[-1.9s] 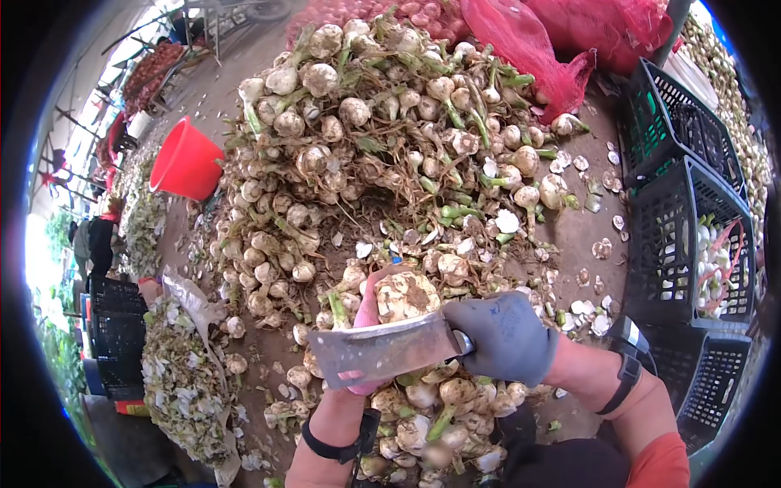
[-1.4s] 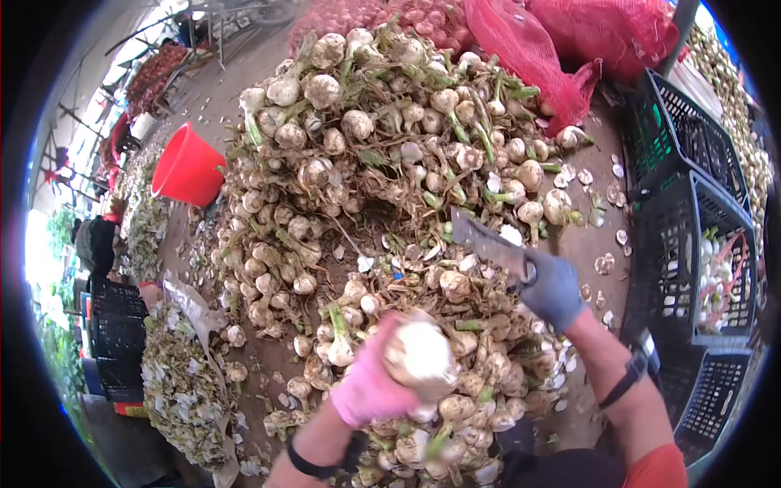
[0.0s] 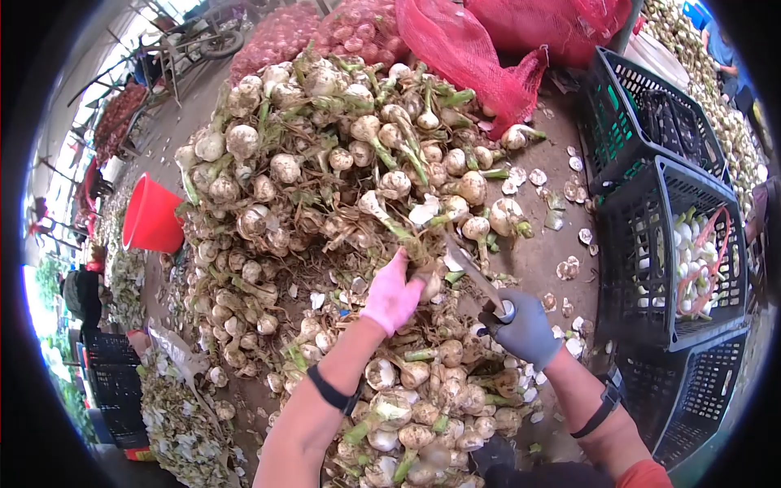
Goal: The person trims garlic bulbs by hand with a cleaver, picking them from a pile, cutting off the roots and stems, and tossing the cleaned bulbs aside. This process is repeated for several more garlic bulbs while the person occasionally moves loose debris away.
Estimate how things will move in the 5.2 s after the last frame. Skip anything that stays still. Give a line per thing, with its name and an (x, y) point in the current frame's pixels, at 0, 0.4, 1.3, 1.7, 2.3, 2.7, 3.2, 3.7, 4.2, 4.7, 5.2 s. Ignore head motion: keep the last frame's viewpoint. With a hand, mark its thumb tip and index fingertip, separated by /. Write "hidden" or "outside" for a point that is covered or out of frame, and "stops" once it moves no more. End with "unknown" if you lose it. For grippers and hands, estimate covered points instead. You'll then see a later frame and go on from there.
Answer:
steel cleaver: (473, 273) (409, 314) (359, 360) (365, 397) (476, 256) (478, 260) (377, 351) (451, 284) (383, 342) (466, 256) (464, 265)
garlic bulb: (423, 281) (383, 328) (349, 326) (362, 363) hidden hidden hidden hidden hidden hidden hidden
garlic bulb: (370, 203) (370, 203) (370, 203) (370, 203) (370, 203) (394, 235) (383, 320) (373, 351) (339, 329) hidden hidden
garlic bulb: hidden hidden hidden hidden hidden hidden hidden hidden hidden (357, 221) (367, 268)
left hand: (420, 269)/(415, 250) (392, 326)/(390, 303) (359, 372)/(337, 316) (384, 390)/(367, 340) (388, 276)/(362, 252) (414, 253)/(397, 225) (421, 345)/(391, 294) (414, 365)/(391, 327) (346, 331)/(355, 311) (375, 244)/(363, 212) (371, 290)/(369, 255)
right hand: (482, 318)/(488, 309) (461, 327)/(455, 309) (427, 383)/(412, 361) (425, 380)/(419, 368) (481, 306)/(485, 295) (489, 307)/(491, 293) (444, 357)/(438, 341) (475, 316)/(471, 297) (432, 348)/(425, 329) (473, 300)/(473, 291) (471, 310)/(475, 299)

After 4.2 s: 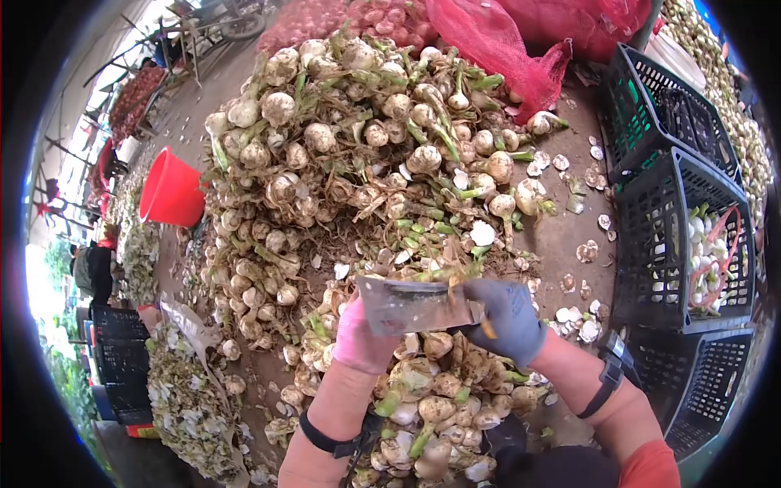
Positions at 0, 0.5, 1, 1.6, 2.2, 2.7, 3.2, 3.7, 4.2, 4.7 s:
steel cleaver: (415, 305) (495, 228) (492, 237) (387, 323) (426, 300) (482, 234) (501, 236) (443, 291) (447, 295) (409, 336)
garlic bulb: hidden (390, 191) (396, 237) (393, 292) (364, 268) (403, 321) hidden hidden hidden hidden
garlic bulb: hidden hidden hidden hidden hidden hidden (415, 267) (369, 314) (379, 290) (426, 294)
left hand: (381, 290)/(389, 272) (406, 213)/(395, 182) (399, 259)/(399, 225) (426, 322)/(403, 283) (380, 277)/(375, 253) (408, 308)/(409, 274) (426, 284)/(417, 251) (399, 328)/(381, 298) (413, 317)/(376, 263) (458, 322)/(433, 265)
right hand: (462, 313)/(457, 293) (501, 271)/(501, 262) (498, 281)/(502, 271) (446, 336)/(440, 315) (461, 321)/(457, 298) (493, 279)/(498, 269) (498, 283)/(503, 273) (471, 313)/(466, 291) (478, 329)/(482, 317) (469, 339)/(469, 324)

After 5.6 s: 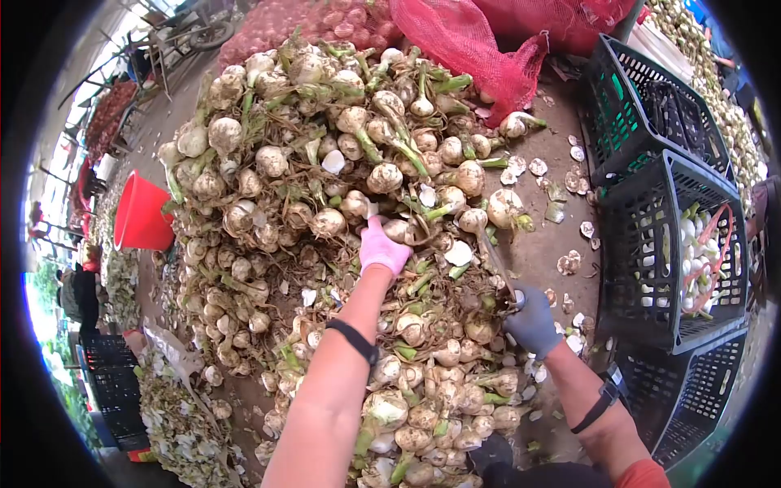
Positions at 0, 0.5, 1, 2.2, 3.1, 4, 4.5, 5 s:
steel cleaver: (497, 262) (393, 347) (383, 404) (484, 245) (400, 308) (416, 338) (488, 248) (496, 258)
garlic bulb: (397, 231) (405, 316) (384, 369) hidden hidden hidden hidden hidden
garlic bulb: hidden hidden hidden (363, 333) (408, 281) (358, 319) (437, 355) hidden
garlic bulb: hidden hidden hidden hidden (359, 231) (359, 231) (359, 231) (371, 250)
left hand: (414, 248)/(388, 222) (424, 358)/(400, 286) (419, 387)/(380, 332) (381, 339)/(391, 315) (435, 318)/(419, 260) (387, 328)/(368, 290) (425, 348)/(418, 298) (379, 263)/(380, 241)
right hand: (501, 308)/(498, 289) (459, 359)/(452, 340) (440, 394)/(442, 381) (486, 296)/(487, 288) (464, 334)/(453, 307) (455, 356)/(447, 334) (495, 295)/(499, 286) (492, 307)/(499, 296)

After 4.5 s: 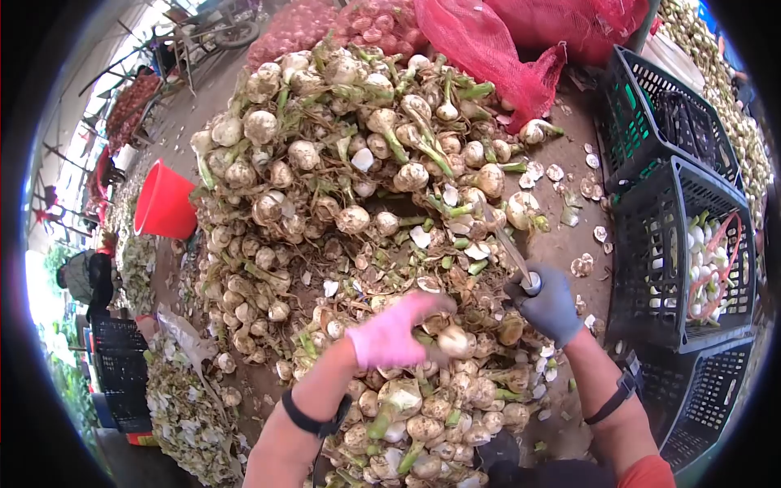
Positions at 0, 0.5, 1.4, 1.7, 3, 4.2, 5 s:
steel cleaver: (506, 244) (513, 253) (460, 298) (405, 342) (479, 265) (455, 308) (498, 246)
garlic bulb: (386, 223) (396, 243) (380, 304) (418, 310) hidden hidden hidden
garlic bulb: hidden hidden (404, 230) (404, 230) (434, 246) (393, 284) hidden
left hand: (445, 334)/(439, 288) (403, 256)/(404, 236) (415, 323)/(382, 275) (444, 332)/(420, 281) (441, 264)/(438, 230) (406, 299)/(403, 271) (369, 214)/(325, 220)
right hand: (511, 289)/(516, 281) (508, 300)/(515, 290) (492, 336)/(492, 322) (473, 354)/(469, 335) (506, 302)/(507, 283) (484, 334)/(483, 311) (503, 293)/(508, 284)

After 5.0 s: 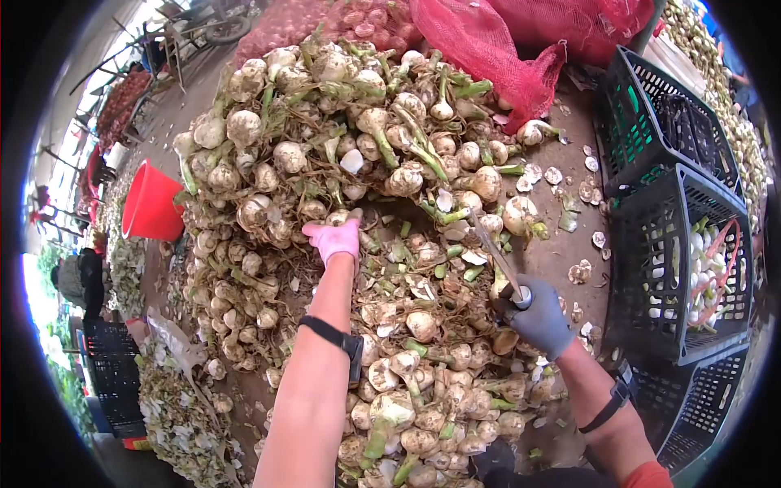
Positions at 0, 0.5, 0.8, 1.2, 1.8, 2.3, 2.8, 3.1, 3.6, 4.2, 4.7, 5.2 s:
steel cleaver: (495, 255) (440, 302) (494, 278) (463, 305) (417, 369) (507, 259) (479, 261) (397, 345) (452, 316) (435, 351) (506, 259) (508, 258)
garlic bulb: (339, 220) (383, 312) (366, 345) (399, 316) (427, 321) (498, 367) hidden hidden hidden hidden hidden hidden
garlic bulb: hidden hidden hidden hidden hidden hidden (360, 234) (394, 304) (407, 364) (372, 326) (434, 368) (487, 313)
garlic bulb: hidden (363, 210) (363, 210) (363, 210) (363, 210) (363, 210) (363, 210) (363, 210) (363, 210) (363, 210) (363, 210) (394, 247)
left hand: (359, 218)/(313, 224) (411, 338)/(385, 283) (405, 374)/(375, 314) (435, 360)/(392, 288) (469, 362)/(426, 303) (381, 242)/(345, 237) (367, 280)/(348, 234) (415, 353)/(392, 295) (438, 414)/(404, 358) (370, 321)/(383, 305) (429, 329)/(418, 283) (406, 253)/(396, 231)
right hand: (499, 304)/(505, 295) (469, 349)/(470, 324) (494, 337)/(498, 320) (486, 354)/(487, 337) (467, 350)/(472, 338) (516, 302)/(517, 287) (500, 313)/(502, 294) (464, 363)/(455, 339) (491, 317)/(497, 304) (468, 368)/(468, 345) (507, 305)/(513, 295) (501, 308)/(505, 295)

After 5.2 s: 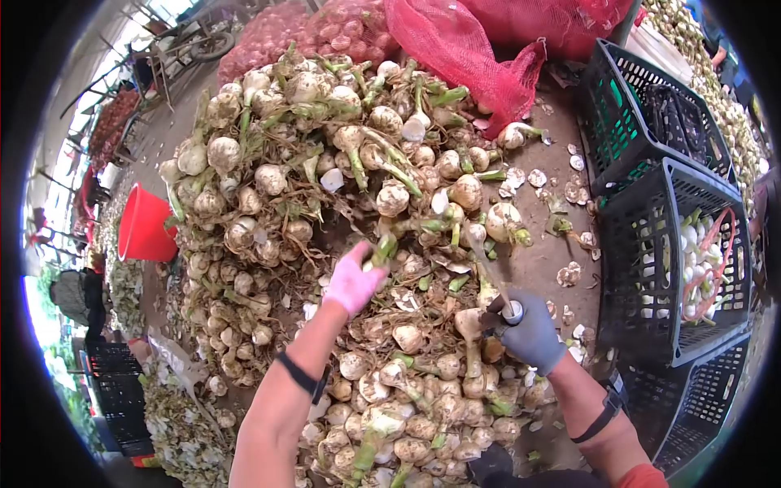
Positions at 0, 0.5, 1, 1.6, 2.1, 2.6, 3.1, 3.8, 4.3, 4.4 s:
steel cleaver: (489, 268) (460, 281) (398, 339) (386, 397) (500, 271) (482, 284) (474, 297) (383, 399) (496, 263) (516, 253)
garlic bulb: (375, 264) (381, 346) (390, 316) (406, 342) (449, 389) (449, 389) (449, 389) hidden hidden hidden
garlic bulb: hidden hidden hidden hidden hidden (420, 277) (365, 346) (404, 357) (450, 431) (447, 407)
left hand: (388, 268)/(378, 246) (404, 350)/(397, 329) (384, 370)/(365, 311) (433, 378)/(404, 321) (423, 341)/(411, 286) (428, 275)/(426, 255) (390, 349)/(376, 332) (430, 392)/(396, 318) (468, 448)/(455, 388) (464, 433)/(457, 367)
right hand: (484, 319)/(487, 306) (480, 332)/(480, 315) (448, 376)/(440, 350) (450, 389)/(451, 375) (514, 312)/(513, 297) (500, 330)/(504, 316) (500, 334)/(499, 318) (461, 400)/(459, 385) (512, 302)/(516, 286) (524, 299)/(530, 285)

